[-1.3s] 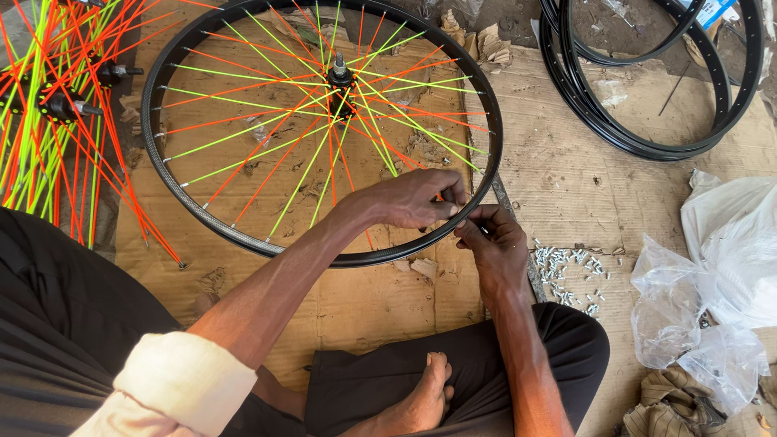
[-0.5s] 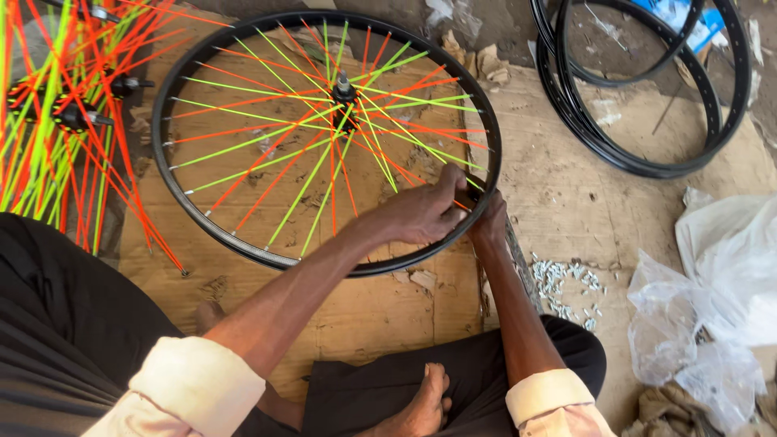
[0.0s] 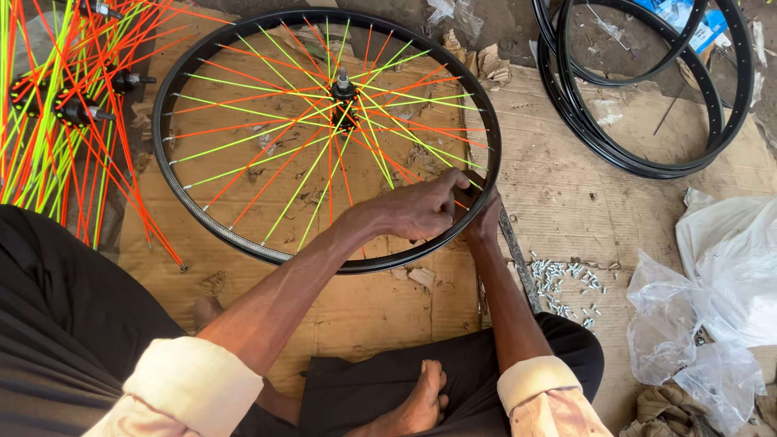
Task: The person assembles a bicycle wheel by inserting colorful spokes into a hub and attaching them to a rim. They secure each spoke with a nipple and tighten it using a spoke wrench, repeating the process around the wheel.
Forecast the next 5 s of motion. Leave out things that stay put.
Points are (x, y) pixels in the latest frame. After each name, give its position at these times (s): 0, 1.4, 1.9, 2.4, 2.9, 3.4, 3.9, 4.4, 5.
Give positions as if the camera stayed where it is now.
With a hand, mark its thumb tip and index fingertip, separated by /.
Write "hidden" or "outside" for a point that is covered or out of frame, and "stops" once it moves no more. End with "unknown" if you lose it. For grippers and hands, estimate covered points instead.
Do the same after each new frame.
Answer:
left hand: (447, 223)/(461, 188) (455, 210)/(463, 200) (450, 210)/(463, 198) (450, 212)/(462, 201) (459, 227)/(460, 201) (472, 206)/(475, 185) (472, 211)/(477, 181) (468, 212)/(474, 180) (453, 209)/(467, 188)
right hand: (461, 181)/(459, 182) (479, 234)/(482, 223) (465, 232)/(477, 226) (463, 229)/(476, 222) (462, 229)/(467, 225) (471, 222)/(473, 217) (469, 223)/(472, 218) (468, 227)/(469, 224) (548, 262)/(545, 261)

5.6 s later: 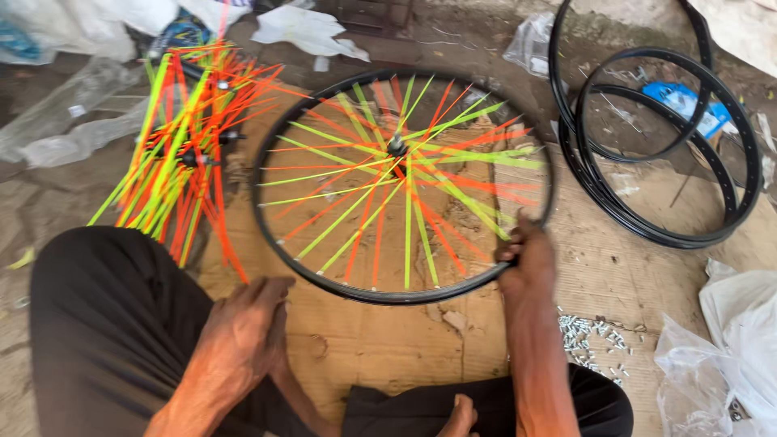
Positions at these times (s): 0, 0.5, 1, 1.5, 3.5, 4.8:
black bicycle rim: (668, 143) (668, 143) (668, 143) (668, 143) (653, 135) (489, 48)
black bicycle rim: (649, 165) (649, 165) (649, 165) (649, 165) (646, 132) (532, 27)
left hand: (282, 312)/(290, 278) (290, 319)/(293, 297) (301, 346)/(309, 322) (368, 412)/(373, 381) (217, 158)/(154, 105) (557, 112)/(538, 91)

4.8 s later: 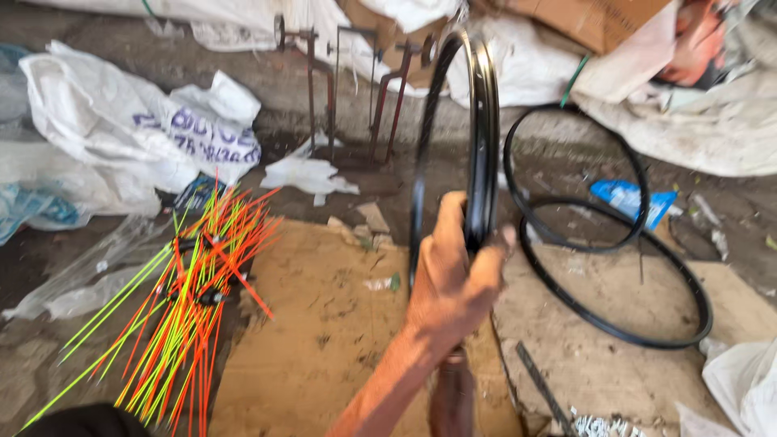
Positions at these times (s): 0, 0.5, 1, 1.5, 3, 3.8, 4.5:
black bicycle rim: (452, 194) (436, 188) (440, 193) (433, 192) (366, 276) (366, 284) (366, 284)
black bicycle rim: (467, 194) (463, 172) (478, 174) (466, 170) hidden hidden hidden
left hand: (496, 241)/(482, 229) (487, 226)/(469, 230) (492, 204)/(476, 219) (486, 192)/(473, 211) (402, 350)/(399, 339) (343, 353)/(335, 348) (216, 208)/(208, 204)
right hand: (439, 344)/(436, 328) (447, 337)/(443, 322) (454, 327)/(446, 315) (462, 314)/(446, 316) (394, 383)/(397, 371) (394, 388)/(399, 379) (395, 388)/(397, 379)

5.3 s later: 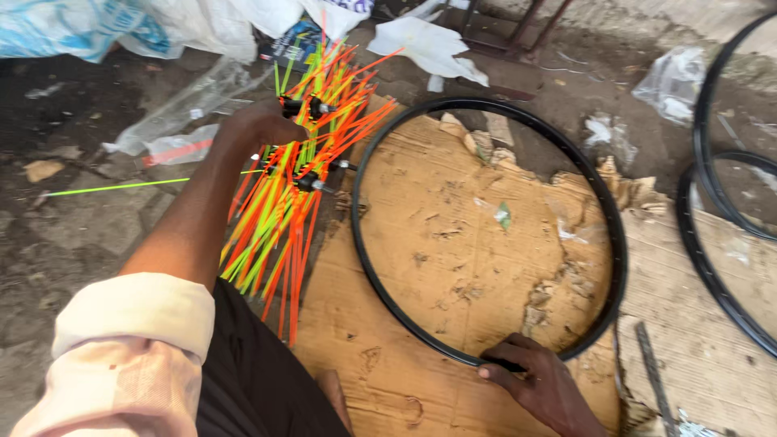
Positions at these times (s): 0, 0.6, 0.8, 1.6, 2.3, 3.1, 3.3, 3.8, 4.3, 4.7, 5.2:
black hub with loose orange and yellow spokes: (301, 107) (303, 99) (302, 79) outside (636, 185) (662, 198) (669, 178) (639, 178) (512, 198) (511, 199) (519, 206)
left hand: (307, 136)/(293, 108) (317, 127)/(270, 97) (297, 116)/(269, 73) outside (578, 138)/(586, 115) (590, 166)/(596, 137) (597, 133)/(603, 117) (557, 143)/(560, 144) (460, 200)/(469, 184) (489, 218)/(478, 202) (497, 242)/(493, 238)
right hand: (478, 364)/(485, 359) (470, 368)/(482, 349) (467, 374)/(479, 354) (502, 329)/(509, 295) (534, 235)/(550, 185) (583, 237)/(605, 177) (613, 254)/(589, 196) (601, 269)/(547, 216) (517, 314)/(511, 331) (514, 294)/(503, 308) (541, 297)/(520, 295)

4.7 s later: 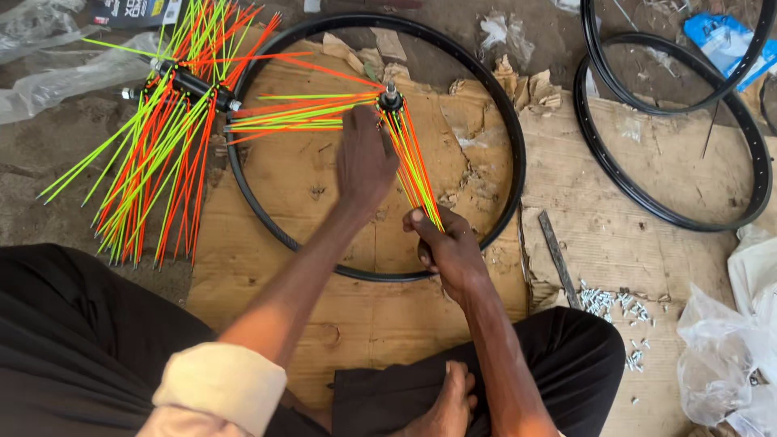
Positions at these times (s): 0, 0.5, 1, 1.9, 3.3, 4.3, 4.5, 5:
black hub with loose orange and yellow spokes: (388, 107) (394, 112) (403, 114) (408, 110) (415, 113) (412, 112) stops
left hand: (387, 139)/(371, 122) (400, 164)/(397, 160) (374, 171)/(368, 161) (394, 162)/(388, 160) (412, 168)/(405, 174) (368, 134)/(379, 107) (427, 126)/(425, 132) (427, 122)/(422, 130)
right hand: (415, 214)/(408, 230) (437, 211)/(418, 213) (438, 213)/(423, 218) (445, 210)/(430, 216) (458, 208)/(438, 211) (455, 208)/(435, 221) (445, 210)/(425, 224) (506, 199)/(518, 166)

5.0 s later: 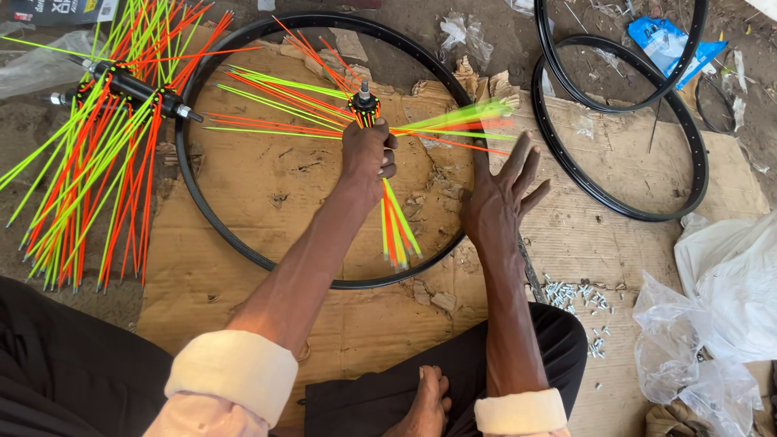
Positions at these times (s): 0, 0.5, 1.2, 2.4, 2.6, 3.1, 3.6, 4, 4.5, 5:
left hand: (384, 121)/(380, 129) (387, 122)/(380, 129) (374, 117)/(362, 129) (379, 140)/(359, 137) (373, 136)/(362, 125) (384, 146)/(371, 149) (389, 133)/(379, 160) (372, 123)/(377, 149) (389, 158)/(388, 144) (449, 176)/(406, 163)
right hand: (464, 194)/(473, 162) (476, 148)/(502, 120) (413, 195)/(402, 182) (417, 194)/(404, 183) (422, 192)/(404, 180) (410, 198)/(404, 178) (418, 203)/(413, 185) (506, 180)/(521, 159) (476, 216)/(483, 213) (485, 220)/(500, 198)

